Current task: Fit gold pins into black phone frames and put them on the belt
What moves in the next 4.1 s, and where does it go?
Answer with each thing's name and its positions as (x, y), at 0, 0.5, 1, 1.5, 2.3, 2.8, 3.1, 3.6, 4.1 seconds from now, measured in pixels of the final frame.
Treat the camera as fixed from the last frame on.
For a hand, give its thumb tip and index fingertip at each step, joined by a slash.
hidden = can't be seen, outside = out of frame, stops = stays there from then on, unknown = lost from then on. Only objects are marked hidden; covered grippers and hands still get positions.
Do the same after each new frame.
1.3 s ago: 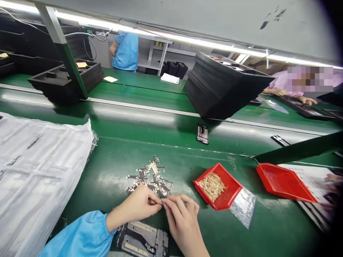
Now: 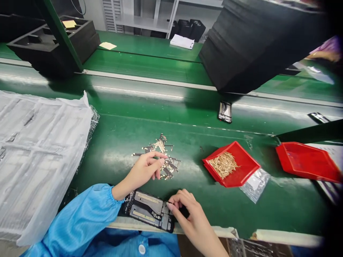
black phone frame: (150, 211) (150, 211) (150, 209) (160, 215) (172, 235) (174, 243) (185, 237) (181, 226) (175, 221)
left hand: (169, 161)/(169, 160) (169, 164)/(170, 168) (168, 164)/(169, 168) (140, 226)/(146, 206) (162, 215)/(162, 209) (164, 217)/(163, 210) unknown
right hand: (171, 200)/(173, 209) (167, 201)/(168, 209) (170, 204)/(169, 197) (170, 208)/(166, 203) (177, 210)/(171, 211) (178, 212)/(173, 200) (177, 212)/(176, 210) (181, 211)/(179, 215) (179, 212)/(177, 215)

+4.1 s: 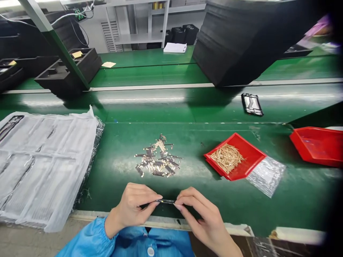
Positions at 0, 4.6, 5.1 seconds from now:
black phone frame: (165, 203) hidden (200, 103)
left hand: (157, 201)/(166, 201) (161, 154)/(161, 136) (137, 134)/(147, 134)

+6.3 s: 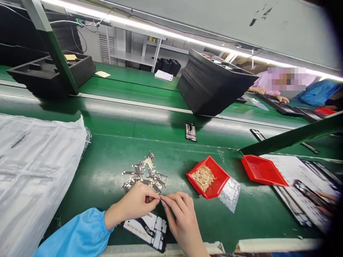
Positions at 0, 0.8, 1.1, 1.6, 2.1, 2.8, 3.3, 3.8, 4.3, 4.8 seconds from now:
black phone frame: (146, 227) (146, 227) (146, 227) (146, 227) (146, 227) (149, 226) (152, 242) (157, 244) (158, 247) (160, 226)
small gold and black pin strip: (160, 198) (162, 202) (163, 204) (159, 218) (158, 218) hidden hidden hidden hidden hidden
left hand: (162, 203)/(152, 213) (161, 203)/(163, 184) (167, 210)/(166, 190) (157, 181)/(158, 185) (157, 183)/(159, 188) (142, 240)/(144, 206) (145, 236)/(142, 232) (151, 239)/(154, 227) (151, 233)/(153, 227) (149, 219)/(154, 223)
right hand: (166, 202)/(161, 198) (208, 197)/(205, 189) (170, 206)/(164, 202) (161, 217)/(162, 225) (161, 217)/(161, 225) (163, 222)/(162, 211) (162, 231)/(159, 230) (168, 227)/(165, 233) (171, 228)/(169, 231) (171, 226)/(168, 230)

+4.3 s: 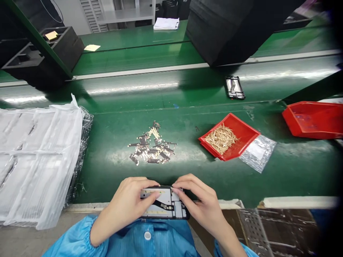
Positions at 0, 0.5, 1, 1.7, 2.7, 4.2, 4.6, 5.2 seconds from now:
black phone frame: (162, 203) (163, 186) (160, 191) (159, 195) hidden hidden hidden (184, 86)
white foam sheet: (38, 163) (38, 163) (38, 163) (38, 163) outside outside outside outside
left hand: (158, 192)/(161, 188) (154, 182)/(159, 184) (151, 185)/(158, 187) (149, 189)/(158, 192) (28, 202)/(19, 190) unknown
right hand: (178, 188)/(174, 190) (178, 187)/(174, 190) (171, 192)/(165, 191) (170, 195)/(159, 195) unknown

